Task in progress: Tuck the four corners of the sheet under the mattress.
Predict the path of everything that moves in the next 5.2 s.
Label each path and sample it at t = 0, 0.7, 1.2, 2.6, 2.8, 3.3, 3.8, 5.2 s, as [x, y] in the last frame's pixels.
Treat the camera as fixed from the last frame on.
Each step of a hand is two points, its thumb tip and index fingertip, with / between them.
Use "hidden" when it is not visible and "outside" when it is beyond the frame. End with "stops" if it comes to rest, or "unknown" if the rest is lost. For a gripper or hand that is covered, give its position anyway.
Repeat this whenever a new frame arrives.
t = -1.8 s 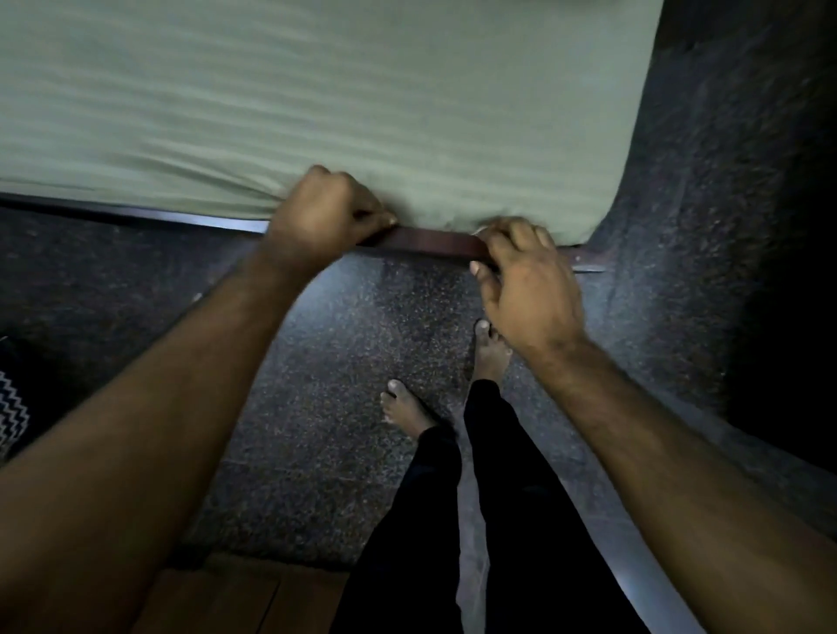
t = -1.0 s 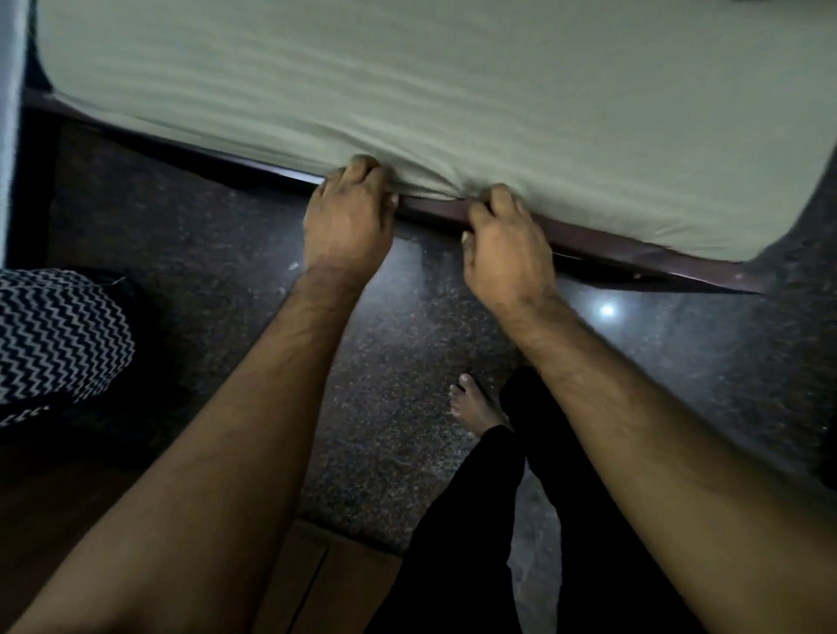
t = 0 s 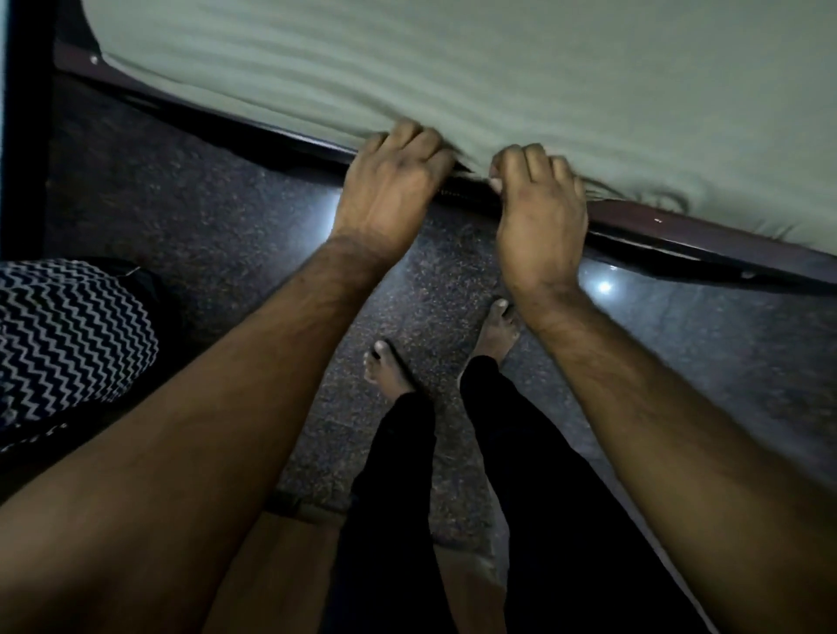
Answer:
green striped bed sheet: [497, 78] [495, 54] [503, 36] [402, 2] outside [414, 10] outside outside
left hand: [433, 175]/[436, 169] [469, 131]/[441, 141] [474, 148]/[451, 152] [277, 63]/[254, 98] [271, 81]/[274, 118] [299, 118]/[313, 123] [218, 116]/[253, 97] outside
right hand: [500, 181]/[500, 178] [484, 202]/[495, 177] [496, 185]/[489, 171] [320, 149]/[336, 116] [319, 149]/[339, 131] [337, 161]/[337, 126] [328, 151]/[310, 119] [186, 67]/[181, 61]

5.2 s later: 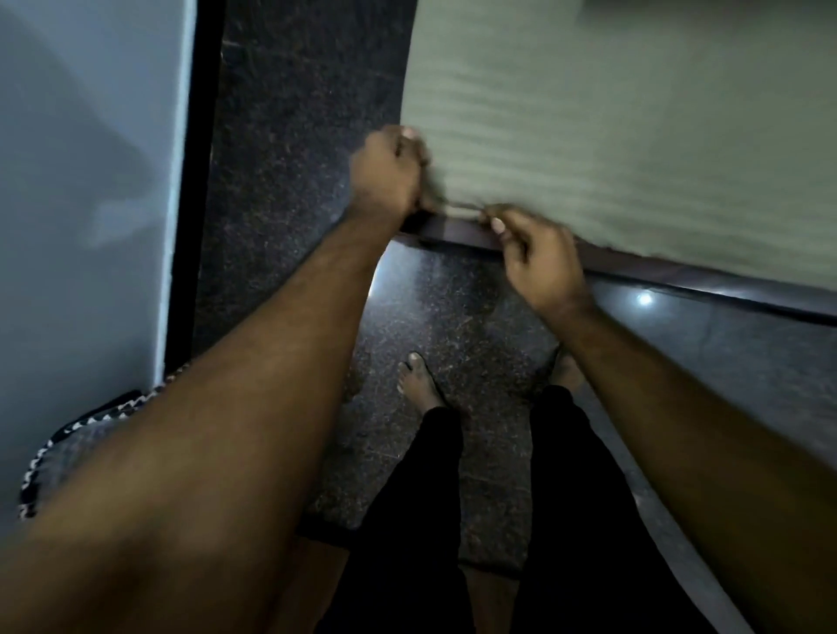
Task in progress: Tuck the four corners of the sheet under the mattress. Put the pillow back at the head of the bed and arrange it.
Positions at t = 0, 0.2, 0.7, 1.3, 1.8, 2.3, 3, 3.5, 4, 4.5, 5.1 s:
green striped bed sheet: [628, 131] [631, 124] [681, 109] outside stops
left hand: [410, 133]/[425, 164] [417, 154]/[393, 146] [415, 189]/[395, 198] [473, 115]/[440, 15] outside outside outside outside outside outside outside
right hand: [505, 223]/[489, 214] [507, 196]/[490, 175] [441, 163]/[453, 139] [464, 65]/outside outside outside outside outside outside outside outside

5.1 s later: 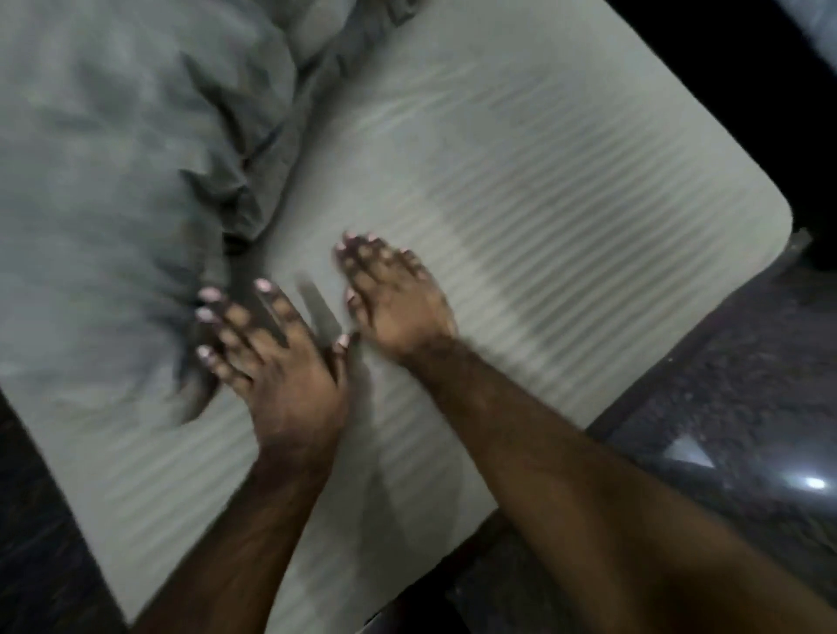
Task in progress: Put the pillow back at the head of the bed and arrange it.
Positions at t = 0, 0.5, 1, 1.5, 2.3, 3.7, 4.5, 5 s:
stack of two green pillows: [111, 170] [111, 170] [111, 170] [111, 170] [111, 170] outside hidden hidden
left hand: [342, 335]/[262, 291] [596, 318]/[580, 271] [408, 462]/[379, 411] outside/[153, 580] unknown
right hand: [354, 296]/[348, 253] [655, 260]/[690, 227] [465, 390]/[489, 339] outside/[175, 550] unknown

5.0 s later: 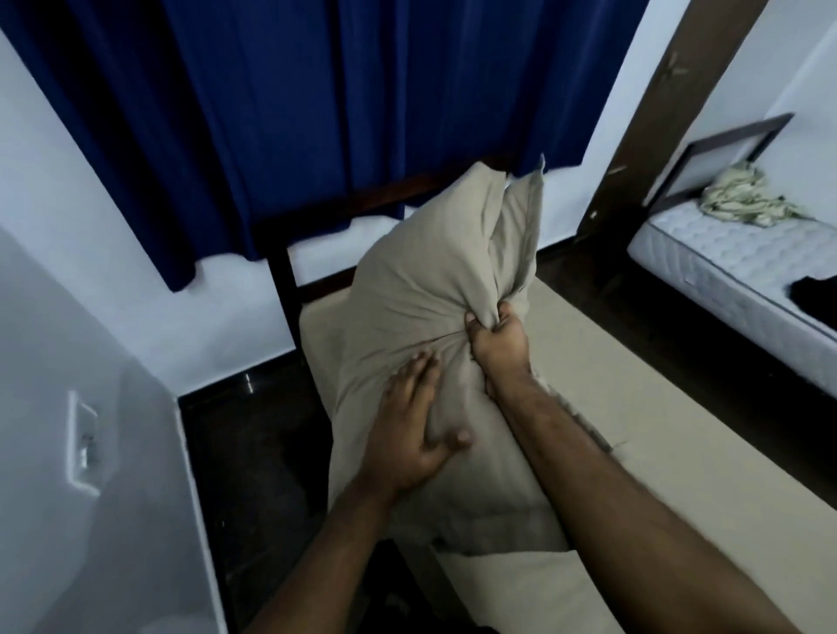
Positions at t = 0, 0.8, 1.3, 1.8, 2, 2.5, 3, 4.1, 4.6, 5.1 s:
stack of two green pillows: [438, 353] [408, 262] [405, 240] [445, 320] [449, 318] [459, 315] [452, 331] [425, 303] [429, 305] [432, 312]
left hand: [470, 424]/[435, 356] [382, 291]/[364, 235] [377, 225]/[374, 198] [409, 338]/[421, 324] [419, 329]/[427, 325] [431, 327]/[438, 320] [406, 301]/[378, 304] [337, 283]/[354, 284] [414, 296]/[403, 266] [407, 329]/[398, 287]
right hand: [469, 312]/[477, 313] [416, 206]/[422, 212] [422, 183]/[424, 184] [457, 320]/[478, 338] [466, 313]/[477, 330] [476, 314]/[478, 327] [467, 329]/[477, 355] [427, 307]/[432, 323] [457, 278]/[466, 300] [462, 314]/[478, 320]

